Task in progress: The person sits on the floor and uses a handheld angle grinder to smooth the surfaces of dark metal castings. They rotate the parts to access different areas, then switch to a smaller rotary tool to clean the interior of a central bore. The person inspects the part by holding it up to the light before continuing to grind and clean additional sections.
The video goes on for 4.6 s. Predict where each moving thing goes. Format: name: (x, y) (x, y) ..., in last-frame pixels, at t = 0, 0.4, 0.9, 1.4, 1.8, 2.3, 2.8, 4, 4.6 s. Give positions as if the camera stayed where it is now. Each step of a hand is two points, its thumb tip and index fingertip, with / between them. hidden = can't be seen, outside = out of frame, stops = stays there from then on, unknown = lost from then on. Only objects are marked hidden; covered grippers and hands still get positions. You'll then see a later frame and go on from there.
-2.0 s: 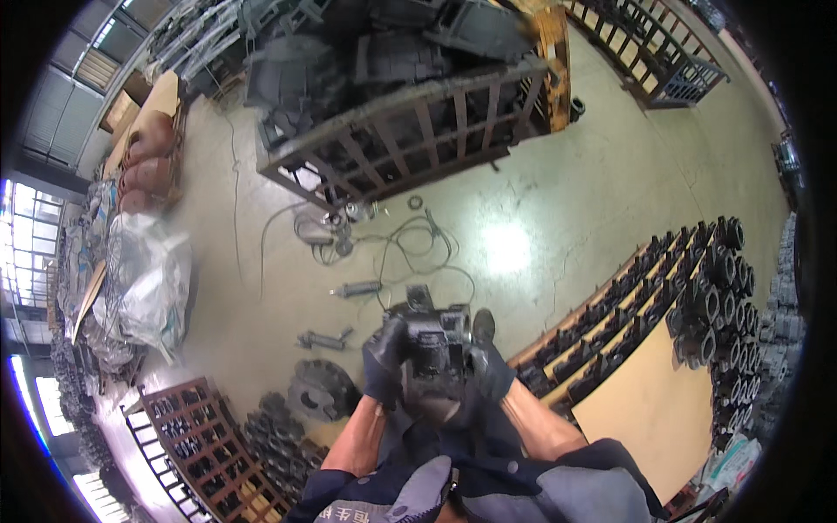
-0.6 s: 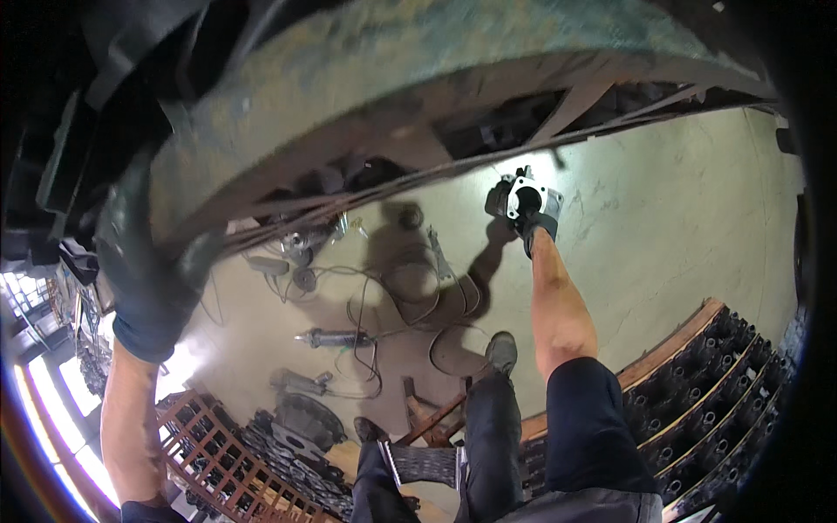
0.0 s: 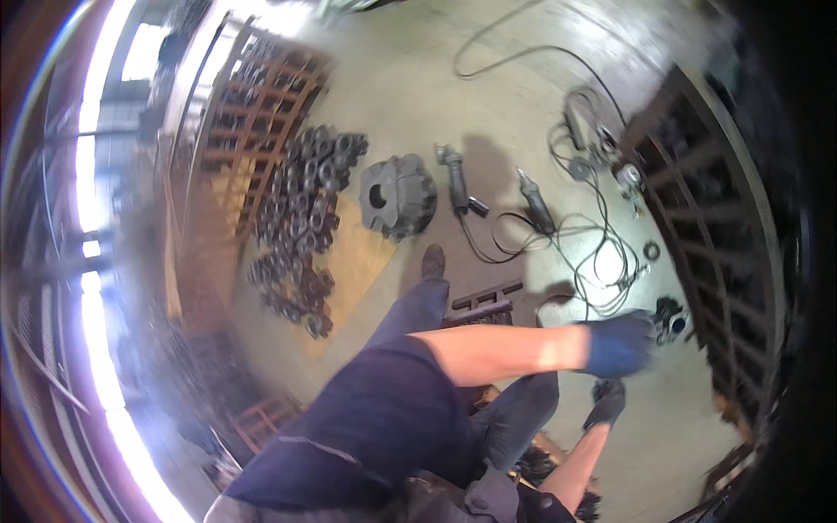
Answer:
dark metal flanged casting: hidden (318, 215) (318, 215) (318, 215) (318, 215) (318, 215) (318, 215) (332, 223) (371, 205)
left hand: (632, 364)/(630, 358) (285, 268)/(286, 275) (322, 331)/(327, 334) (361, 360)/(363, 360) (441, 336)/(444, 337) (434, 333)/(436, 336) (352, 244)/(339, 240) (333, 221)/(332, 227) (351, 197)/(358, 204)
right hand: (617, 383)/(612, 378) (579, 342)/(578, 340) (492, 195)/(499, 197) (393, 160)/(402, 162) (460, 169)/(469, 171) (439, 146)/(445, 145) (466, 153)/(472, 155) (446, 184)/(451, 181) (385, 206)/(388, 202)

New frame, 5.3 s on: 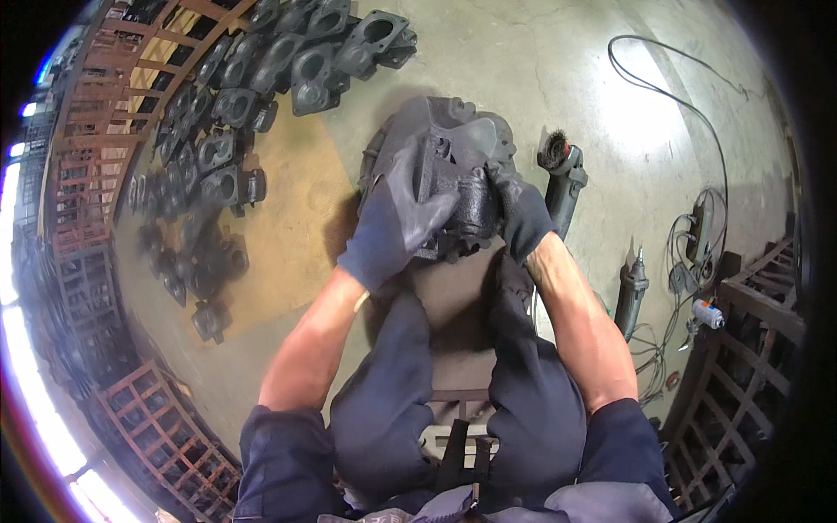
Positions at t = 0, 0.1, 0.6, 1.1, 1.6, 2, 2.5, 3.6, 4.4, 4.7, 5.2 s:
dark metal flanged casting: (454, 200) (454, 200) (427, 190) (426, 176) (420, 165) stops
angle grinder with wire brush: (562, 191) (562, 191) (562, 191) (562, 191) (562, 198) (636, 198) (658, 197) (598, 178) (563, 192) (552, 183) (539, 184)
left hand: (444, 187)/(411, 140) (438, 201)/(407, 150) (411, 131)/(409, 135) (424, 116)/(443, 108) (386, 171)/(389, 163) (601, 325)/(579, 266) (656, 342)/(644, 275) (635, 288)/(616, 258) (641, 294)/(632, 264) (639, 289)/(633, 263) (629, 276)/(622, 253)
right hand: (493, 161)/(477, 182) (493, 162)/(474, 181) (480, 186)/(462, 189) (553, 208)/(557, 209) (557, 201)/(564, 206) (634, 209)/(619, 194) (704, 155)/(639, 147) (584, 175)/(606, 155) (561, 224)/(569, 190) (559, 219)/(568, 171) (547, 221)/(558, 167)

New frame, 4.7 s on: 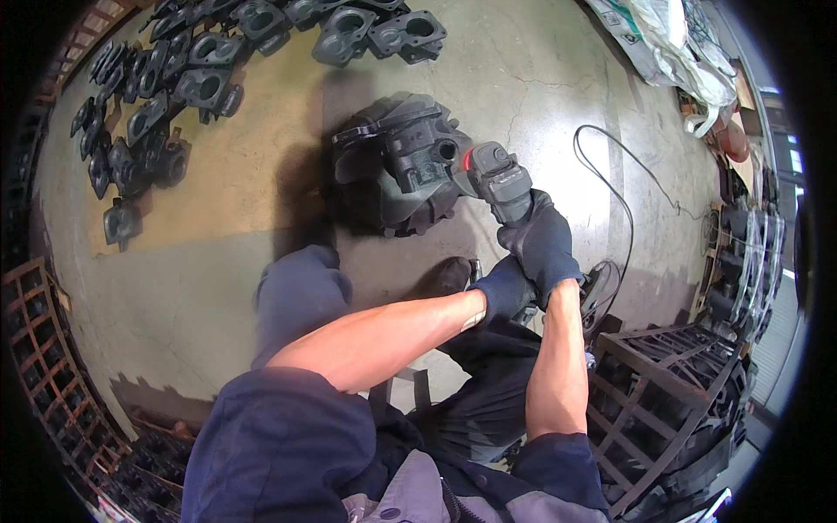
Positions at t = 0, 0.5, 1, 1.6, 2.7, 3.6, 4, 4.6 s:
angle grinder with wire brush: (510, 203) (500, 200) (498, 195) (491, 190) (493, 193) (496, 191) (502, 185) (496, 182)
left hand: (547, 297)/(545, 279) (540, 286)/(537, 271) (542, 283)/(536, 259) (539, 275)/(533, 247) (537, 280)/(532, 253) (535, 271)/(538, 253) (534, 263)/(538, 250) (537, 263)/(535, 250)
right hand: (507, 228)/(522, 200) (498, 226)/(517, 194) (496, 221)/(513, 191) (492, 218)/(510, 192) (491, 221)/(510, 195) (495, 219)/(513, 195) (500, 214)/(518, 187) (495, 209)/(513, 184)

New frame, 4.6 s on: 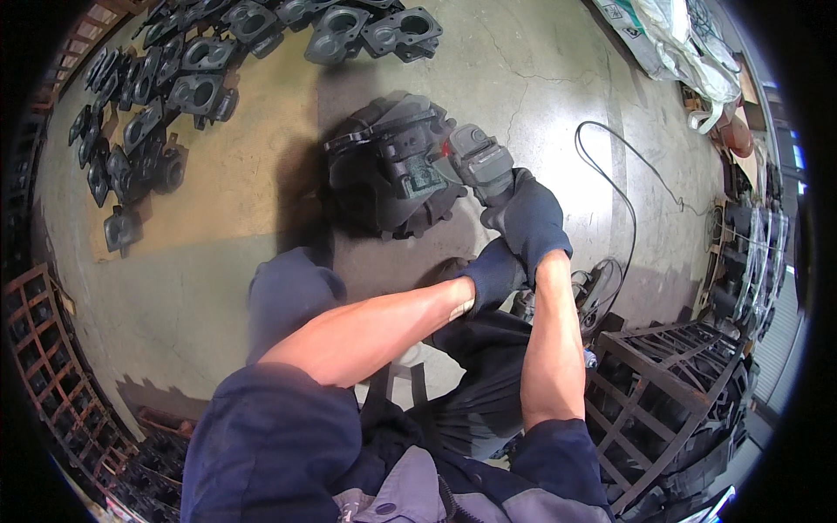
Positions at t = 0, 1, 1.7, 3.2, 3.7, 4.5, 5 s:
angle grinder with wire brush: (494, 186) (488, 198) (484, 199) (507, 201) (507, 201) (587, 219) (593, 265)
left hand: (535, 268)/(535, 254) (529, 283)/(530, 259) (531, 278)/(530, 267) (541, 286)/(539, 269) (541, 284)/(539, 273) (572, 296)/(560, 264) (533, 297)/(527, 265)
right hand: (492, 214)/(512, 188) (488, 230)/(509, 198) (487, 231)/(504, 202) (499, 229)/(519, 203) (504, 230)/(522, 206) (561, 218)/(572, 203) (580, 251)/(568, 232)

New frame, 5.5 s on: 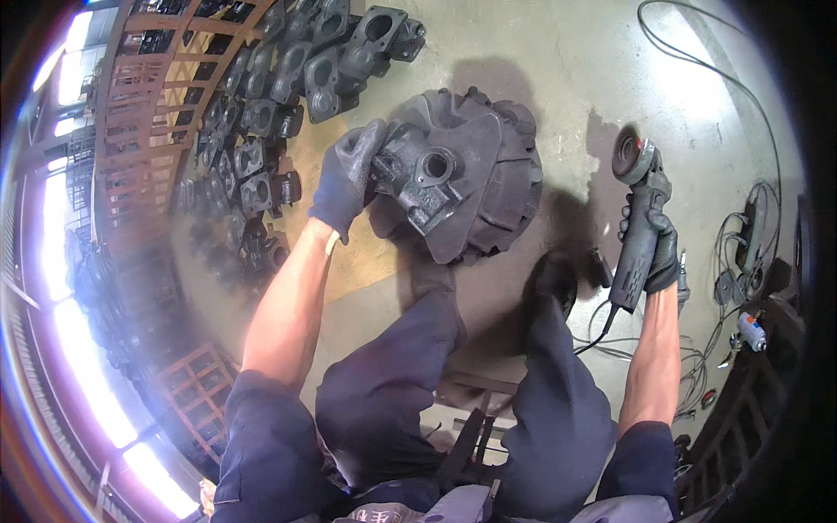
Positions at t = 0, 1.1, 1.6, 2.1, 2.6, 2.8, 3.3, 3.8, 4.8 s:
dark metal flanged casting: (418, 180) (423, 179) (424, 180) (431, 179) (435, 180) (432, 181) (442, 176) stops
angle grinder with wire brush: (641, 222) (644, 198) (606, 209) stops
small black cylindrical tool with metal tip: (599, 268) (599, 268) (593, 261) (581, 237) (419, 171) (417, 172) (413, 157) (408, 155) (394, 159)
left hand: (391, 158)/(384, 132) (393, 168)/(392, 127) (397, 158)/(406, 140) (414, 131)/(419, 135) (417, 126)/(421, 128) (414, 127)/(421, 125) (420, 120)/(424, 109) (417, 128)/(424, 124) (421, 130)/(424, 135)
right hand: (650, 215)/(630, 196) (642, 197)/(647, 198) (586, 266)/(601, 262) (588, 247)/(590, 233) (445, 175)/(465, 147) (436, 167)/(466, 150) (436, 163)/(450, 135) (426, 156)/(442, 138) (381, 139)/(396, 145)

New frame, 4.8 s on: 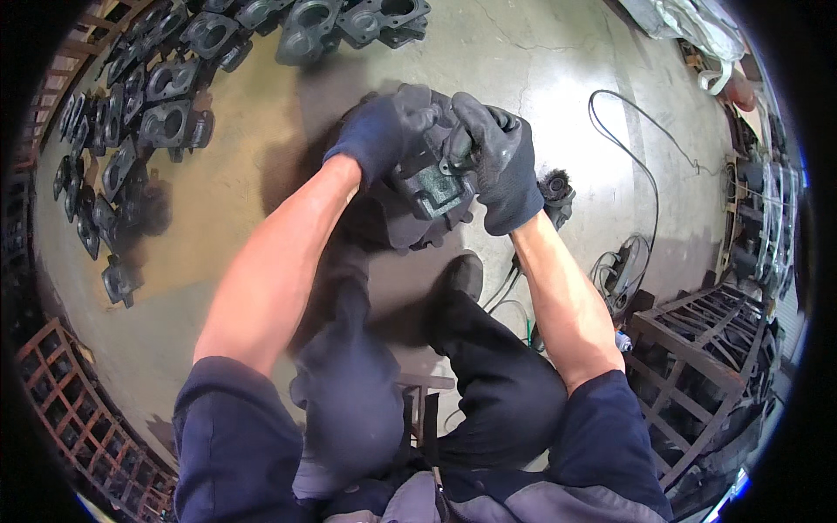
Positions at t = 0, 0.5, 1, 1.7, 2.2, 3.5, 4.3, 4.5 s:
dark metal flanged casting: (429, 167) (428, 165) (398, 160) (403, 146) (397, 152) (412, 165) stops
small black cylindrical tool with metal tip: (460, 141) (533, 183) (489, 207) (493, 229) stops
straight rotary die grinder: (549, 311) (549, 311) (549, 311) (547, 307) (568, 293) (495, 152) (479, 118) (473, 130)
left hand: (425, 119)/(415, 123) (414, 121)/(416, 114) (382, 133)/(392, 130) (389, 119)/(390, 130) (366, 141)/(380, 140) (549, 223)/(516, 249) (534, 158)/(525, 194) (539, 155)/(526, 188)
right hand: (457, 118)/(448, 127) (563, 135)/(558, 180) (489, 203)/(491, 202) (534, 307)/(537, 308) (561, 299)/(553, 296) (511, 137)/(459, 148) (486, 103)/(453, 111) (475, 124)/(447, 132)

